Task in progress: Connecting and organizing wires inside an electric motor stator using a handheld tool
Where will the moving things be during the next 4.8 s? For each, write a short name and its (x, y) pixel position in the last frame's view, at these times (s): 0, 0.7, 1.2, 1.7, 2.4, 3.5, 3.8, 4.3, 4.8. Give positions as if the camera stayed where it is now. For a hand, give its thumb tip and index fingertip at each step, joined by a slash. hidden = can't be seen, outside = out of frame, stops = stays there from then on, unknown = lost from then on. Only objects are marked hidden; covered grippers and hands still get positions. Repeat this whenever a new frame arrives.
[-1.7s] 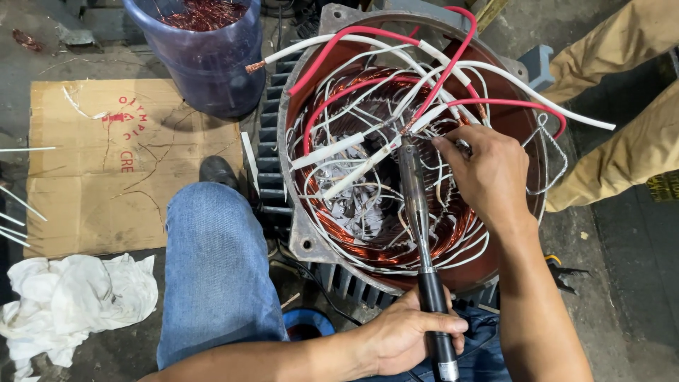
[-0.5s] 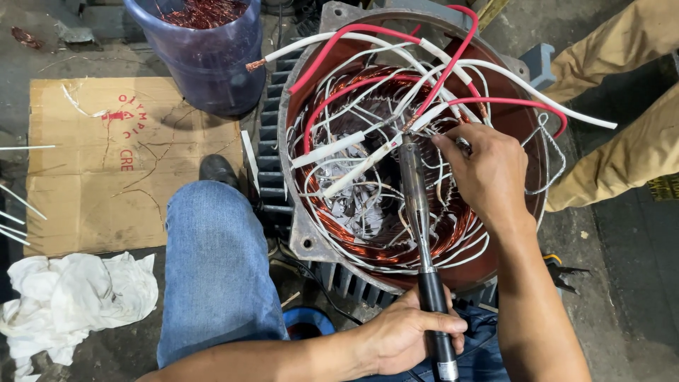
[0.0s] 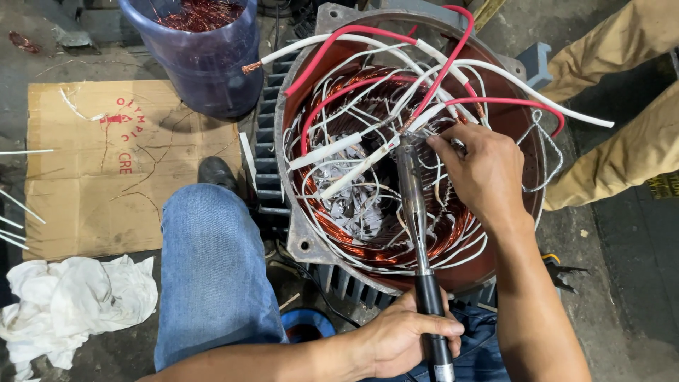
coiled silver solder wire: (459, 145) (457, 142) (457, 144) (453, 142) (453, 144) (441, 129) (431, 119) (432, 120) (431, 126)
right hand: (436, 144)/(445, 142) (433, 139)/(444, 138) (434, 141)/(444, 140) (430, 139)/(439, 138) (429, 141)/(440, 141) (422, 130)/(433, 124) (417, 121)/(427, 116) (423, 128)/(436, 122) (416, 131)/(431, 127)

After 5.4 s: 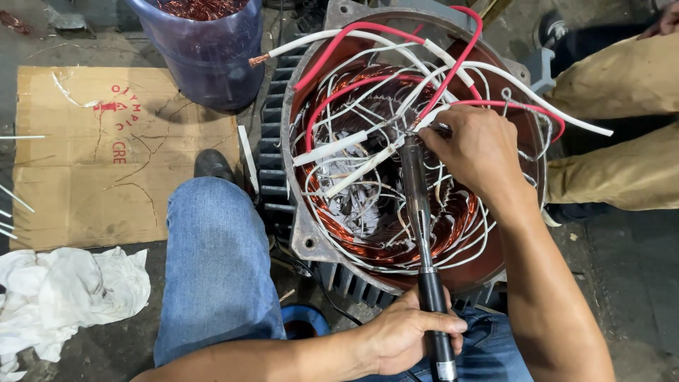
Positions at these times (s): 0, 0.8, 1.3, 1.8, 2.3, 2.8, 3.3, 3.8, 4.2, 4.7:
soldering iron with black handle: (425, 255) (425, 254) (427, 253) (425, 255) (427, 255) (432, 260) (424, 258) (429, 259) (440, 271) (421, 276)
coiled silver solder wire: (445, 132) (451, 133) (452, 133) (450, 132) (499, 152) (499, 333) (457, 361) (458, 360) (456, 372) (448, 381)
left hand: (457, 328)/(448, 305) (457, 330)/(449, 307) (457, 327)/(449, 304) (459, 327)/(450, 303) (458, 326)/(451, 303) (461, 327)/(454, 299) (463, 327)/(453, 303) (462, 317)/(457, 312) (463, 333)/(467, 326) (398, 212)/(389, 177)
right hand: (429, 135)/(444, 131) (432, 134)/(438, 129) (430, 134)/(443, 131) (429, 135)/(438, 131) (458, 155)/(480, 141) (476, 317)/(469, 328) (427, 361)/(433, 333) (429, 359)/(418, 340) (427, 367)/(418, 340) (419, 375)/(411, 346)

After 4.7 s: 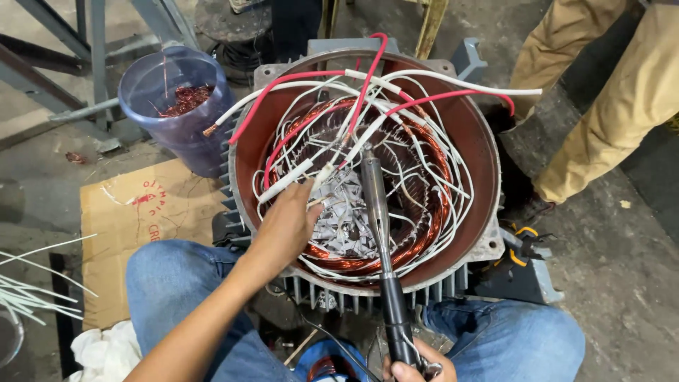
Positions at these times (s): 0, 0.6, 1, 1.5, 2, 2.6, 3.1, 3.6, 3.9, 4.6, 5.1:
soldering iron with black handle: (386, 267) (398, 260) (388, 255) (372, 250) (400, 257) (404, 248) (388, 242) stops
coiled silver solder wire: (430, 368) (451, 357) (434, 353) (426, 342) (467, 354) (473, 344) (511, 329) (548, 256) (364, 128) (359, 127) (354, 126)
left hand: (321, 208)/(311, 181) (299, 204)/(292, 182) (327, 237)/(336, 247) (359, 257)/(354, 246) (419, 263)/(421, 284) (430, 264)/(425, 271) (424, 263)/(418, 264) (422, 262)/(415, 264) (420, 266)/(419, 261) (420, 260)/(412, 264) (422, 261)/(416, 261)
right hand: (395, 365)/(390, 339) (417, 359)/(409, 330) (404, 350)/(394, 322) (396, 342)/(383, 315) (437, 351)/(424, 326) (443, 345)/(429, 324) (497, 318)/(473, 308) (500, 229)/(491, 223) (348, 141)/(344, 128) (349, 133)/(350, 125) (343, 133)/(347, 129)

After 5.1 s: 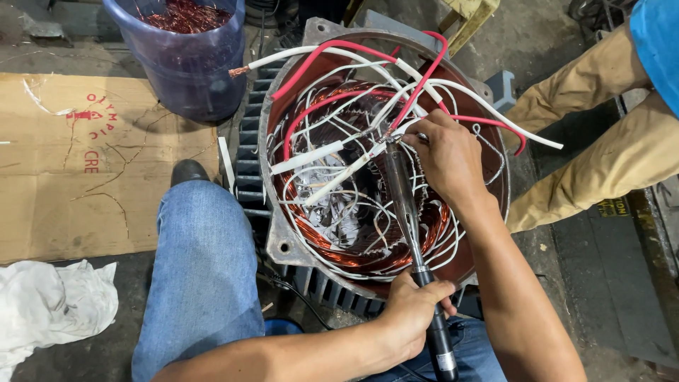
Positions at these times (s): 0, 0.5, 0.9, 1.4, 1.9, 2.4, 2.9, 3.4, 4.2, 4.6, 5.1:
right hand: (409, 141)/(413, 137) (408, 143)/(413, 139) (410, 143)/(413, 137) (402, 141)/(405, 134) (413, 147)/(406, 139) (415, 151)/(409, 139) (424, 148)/(403, 134) (417, 145)/(412, 138) stops

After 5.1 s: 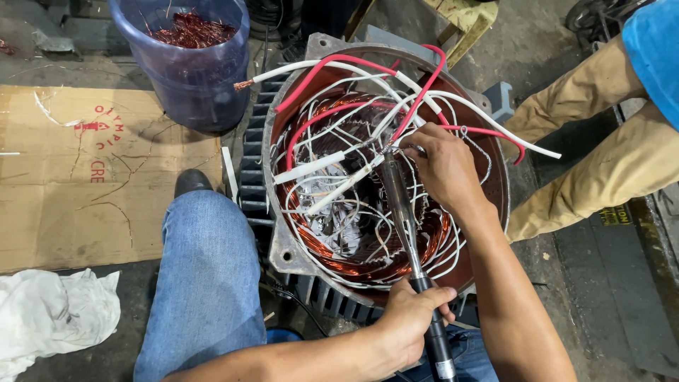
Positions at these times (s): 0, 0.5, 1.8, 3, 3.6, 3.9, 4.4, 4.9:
left hand: (449, 293)/(443, 290) (449, 292)/(442, 290) (445, 293)/(437, 287) stops
right hand: (411, 154)/(407, 147) (410, 149)/(404, 141) (417, 150)/(403, 137) (409, 148)/(413, 135) stops

